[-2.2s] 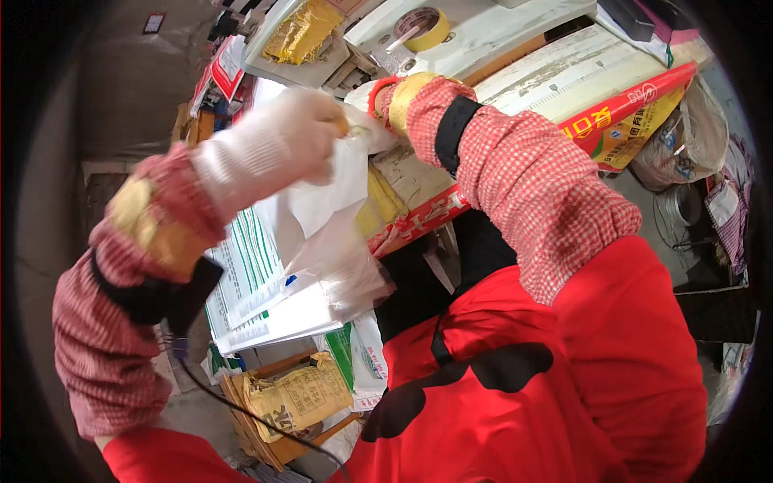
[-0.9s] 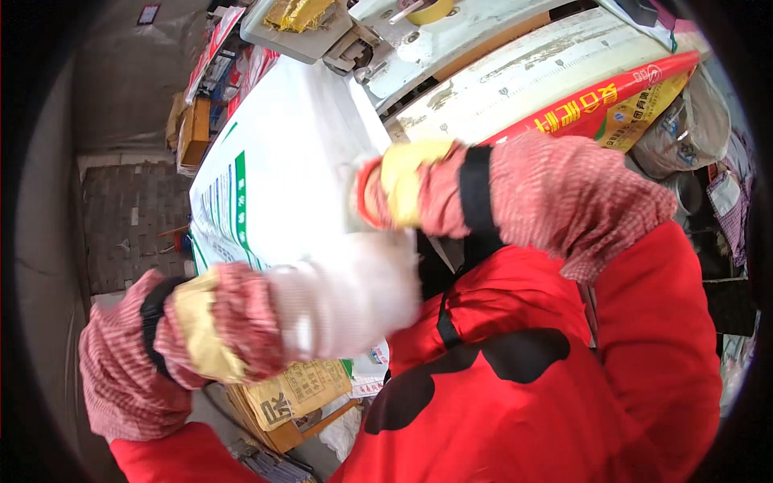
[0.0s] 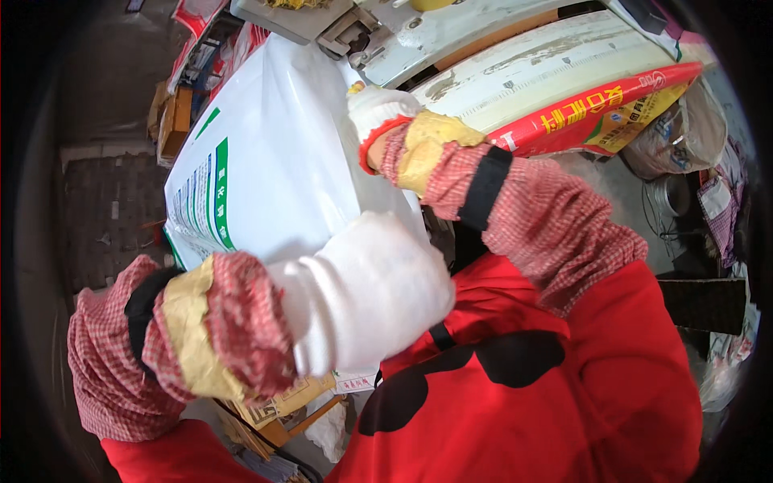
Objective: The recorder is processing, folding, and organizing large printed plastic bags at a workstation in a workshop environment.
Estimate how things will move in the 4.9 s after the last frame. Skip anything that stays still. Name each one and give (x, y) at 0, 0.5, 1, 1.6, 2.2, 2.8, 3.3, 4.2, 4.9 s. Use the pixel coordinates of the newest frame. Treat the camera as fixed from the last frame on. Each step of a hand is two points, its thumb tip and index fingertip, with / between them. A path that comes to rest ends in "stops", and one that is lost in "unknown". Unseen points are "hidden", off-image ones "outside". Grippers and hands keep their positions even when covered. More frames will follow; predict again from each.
white printed plastic bag with clear liner: (266, 169) (243, 154) (240, 159) (228, 197) (261, 153) (252, 176) (264, 177) (233, 183) (275, 168)
left hand: (396, 296)/(397, 286) (260, 313)/(254, 312) (211, 140)/(195, 117) (293, 162)/(265, 135) (375, 295)/(374, 286) (393, 295)/(380, 282) (387, 300)/(375, 295) (268, 119)/(280, 85) (331, 126)/(335, 115)
right hand: (373, 123)/(375, 106) (367, 134)/(368, 117) (336, 155)/(335, 139) (338, 135)/(332, 121) (283, 195)/(274, 182) (348, 127)/(361, 115) (366, 135)/(364, 108) (368, 140)/(375, 138) (372, 132)/(372, 114)

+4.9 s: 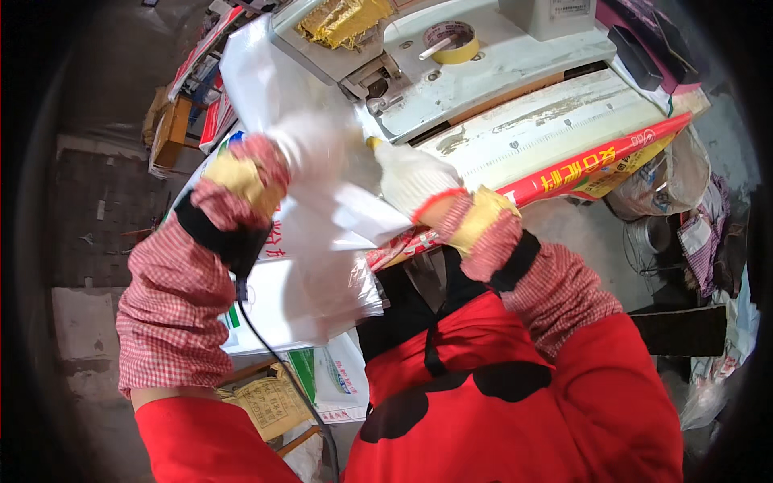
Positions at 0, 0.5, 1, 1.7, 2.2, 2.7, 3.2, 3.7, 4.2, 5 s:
white printed plastic bag with clear liner: (290, 199) (253, 161) (226, 152) (170, 197) (169, 164) (265, 253) (246, 309) (256, 316) (248, 360) (266, 322)
left hand: (353, 167)/(355, 155) (353, 212)/(352, 200) (353, 153)/(352, 151) (150, 287)/(107, 275) (133, 233)/(124, 219) (215, 347)/(212, 336) (300, 398)/(309, 383) (302, 405)/(308, 411) (292, 430)/(297, 428) (326, 419)/(332, 413)
right hand: (388, 176)/(387, 156) (380, 163)/(396, 170) (373, 152)/(372, 158) (307, 161)/(298, 158) (370, 86)/(366, 65) (367, 389)/(360, 386) (308, 271)/(299, 235) (359, 191)/(344, 183) (391, 317)/(365, 318) (352, 323)/(337, 314)

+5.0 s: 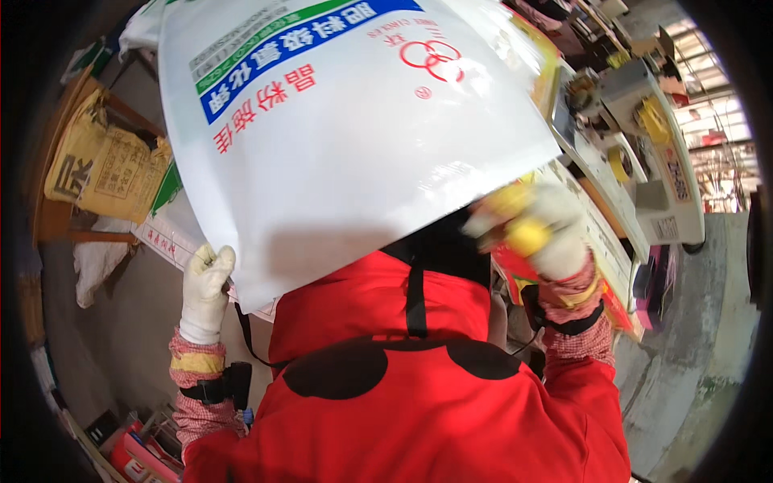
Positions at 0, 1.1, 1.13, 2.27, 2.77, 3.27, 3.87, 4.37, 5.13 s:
white printed plastic bag with clear liner: (326, 78) (199, 125) (203, 124) (151, 83) (57, 159) (176, 187) (283, 213) stops
white printed plastic bag with clear liner: (260, 5) (260, 5) (260, 5) (260, 5) (260, 5) (260, 5) (260, 5) (260, 5) (333, 6)
left hand: (229, 248)/(236, 247) (244, 272)/(251, 272) (243, 274)/(250, 275) (149, 250)/(151, 244) (133, 330)/(142, 333) (243, 304)/(248, 302) (254, 274)/(257, 277) (246, 273)/(237, 271) (398, 47)/(392, 52)
right hand: (518, 198)/(501, 175) (380, 232)/(350, 220) (374, 240)/(342, 231) (365, 260)/(344, 244) (299, 201)/(277, 193) (319, 166)/(312, 157) (357, 213)/(343, 191) (403, 232)/(388, 208) (484, 78)/(468, 79)

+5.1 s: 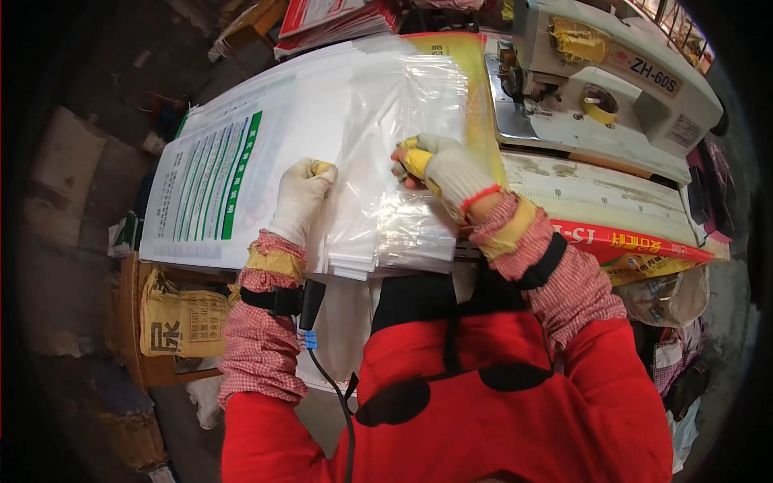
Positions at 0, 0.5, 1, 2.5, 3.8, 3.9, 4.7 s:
white printed plastic bag with clear liner: (266, 175) (254, 174) (274, 159) (275, 225) (345, 185) (346, 184) (317, 189)
left hand: (333, 168)/(333, 174) (222, 143)/(232, 147) (197, 190)/(205, 196) (342, 115)/(350, 120) outside outside outside
right hand: (400, 154)/(395, 159) (403, 185)/(407, 183) (353, 107)/(345, 101) (295, 195)/(287, 156) (537, 206)/(550, 181) (531, 193)/(548, 165) (377, 218)/(381, 210)

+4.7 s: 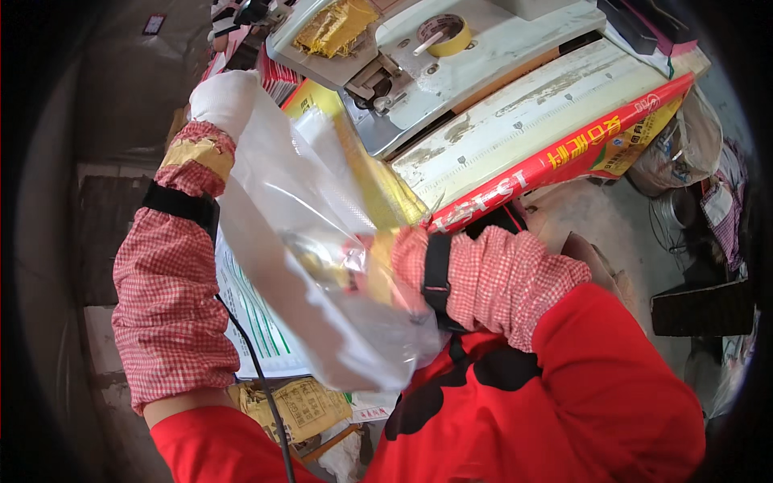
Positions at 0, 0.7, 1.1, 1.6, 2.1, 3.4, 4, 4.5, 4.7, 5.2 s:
white printed plastic bag with clear liner: (284, 290) (288, 280) (345, 280) (371, 263) (355, 247) (318, 177) (309, 190) (310, 198) (317, 182) (317, 201)
left hand: (255, 76)/(245, 79) (192, 78)/(191, 98) (268, 79)/(265, 75) (343, 107)/(346, 100) (352, 120)/(355, 118) (325, 230)/(331, 222) (271, 310)/(254, 301) (366, 346)/(361, 333) (411, 335)/(407, 318) (404, 340)/(395, 329)
right hand: (338, 282)/(341, 271) (360, 222)/(366, 199) (342, 220)/(347, 210) (470, 209)/(466, 198) (488, 233)/(487, 208) (385, 135)/(391, 141) (388, 145)/(387, 139) (401, 225)/(400, 220) (381, 239)/(379, 232) (394, 157)/(397, 150)

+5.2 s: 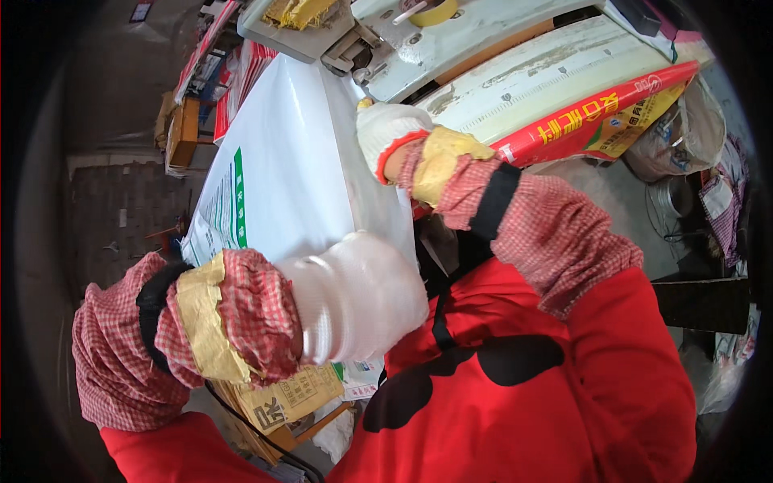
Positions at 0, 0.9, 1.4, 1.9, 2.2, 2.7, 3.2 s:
white printed plastic bag with clear liner: (290, 181) (269, 142) (276, 165) (274, 153) (257, 118) (236, 156) (219, 129)
left hand: (378, 323)/(369, 312) (376, 243)/(355, 224) (377, 295)/(363, 274) (410, 282)/(390, 263) (372, 242)/(383, 209) (399, 262)/(389, 246) (326, 99)/(323, 100)
right hand: (373, 132)/(376, 125) (344, 144)/(341, 134) (377, 164)/(374, 154) (401, 185)/(400, 173) (424, 222)/(424, 207) (366, 154)/(362, 139) (333, 107)/(329, 95)

